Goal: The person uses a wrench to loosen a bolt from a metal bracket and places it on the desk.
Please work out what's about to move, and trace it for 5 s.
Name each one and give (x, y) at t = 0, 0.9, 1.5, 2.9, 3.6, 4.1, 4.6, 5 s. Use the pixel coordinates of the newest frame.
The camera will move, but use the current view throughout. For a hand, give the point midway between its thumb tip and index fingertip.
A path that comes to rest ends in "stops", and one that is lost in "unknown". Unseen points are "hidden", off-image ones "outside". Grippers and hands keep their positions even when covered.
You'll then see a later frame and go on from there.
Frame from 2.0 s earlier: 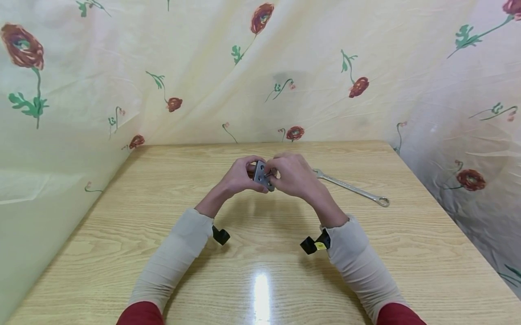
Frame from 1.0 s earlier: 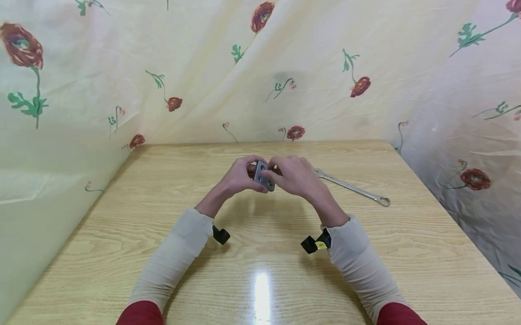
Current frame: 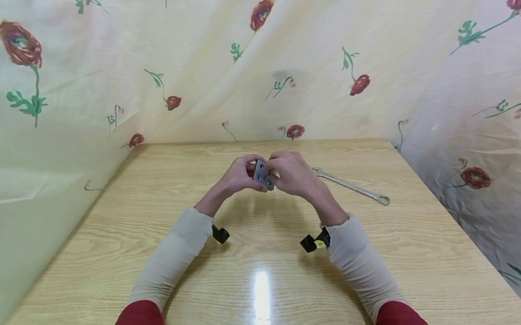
right hand: (276, 177) (273, 172) (275, 174) (275, 172) (275, 176) (273, 167) (275, 172) (276, 175)

